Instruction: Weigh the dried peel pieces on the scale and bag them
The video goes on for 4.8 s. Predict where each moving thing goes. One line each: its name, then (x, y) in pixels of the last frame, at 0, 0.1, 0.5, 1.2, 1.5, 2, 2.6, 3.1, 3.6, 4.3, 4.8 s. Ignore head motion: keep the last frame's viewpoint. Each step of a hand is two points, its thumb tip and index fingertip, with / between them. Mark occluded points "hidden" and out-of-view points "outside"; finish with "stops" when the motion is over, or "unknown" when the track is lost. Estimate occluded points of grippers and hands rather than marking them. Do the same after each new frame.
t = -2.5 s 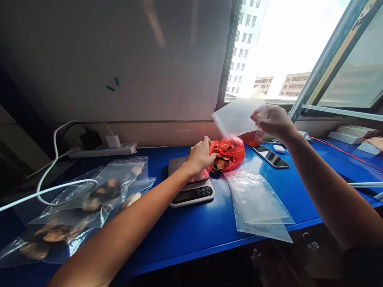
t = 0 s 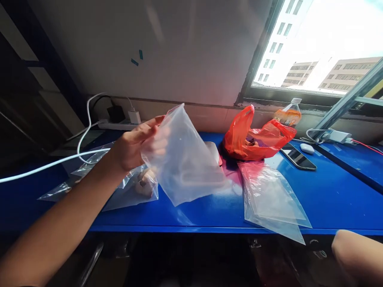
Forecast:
clear empty zip bag: (184, 158) (174, 164) (175, 176) (186, 184) (190, 179) (188, 175) (201, 191) (198, 208) (214, 207) (207, 211) (213, 215)
left hand: (163, 124)/(169, 119) (161, 134)/(167, 126) (161, 153)/(172, 140) (177, 155)/(183, 145) (179, 146)/(182, 139) (185, 155)/(185, 151) (184, 154)/(182, 161) (190, 165)/(188, 169) (196, 168)/(190, 171) (196, 171)/(195, 174) (188, 171)/(182, 181)

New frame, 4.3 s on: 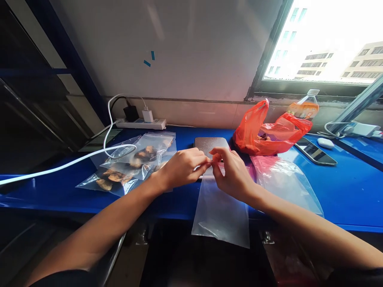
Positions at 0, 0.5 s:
left hand: (209, 166)/(207, 169) (201, 166)/(196, 175)

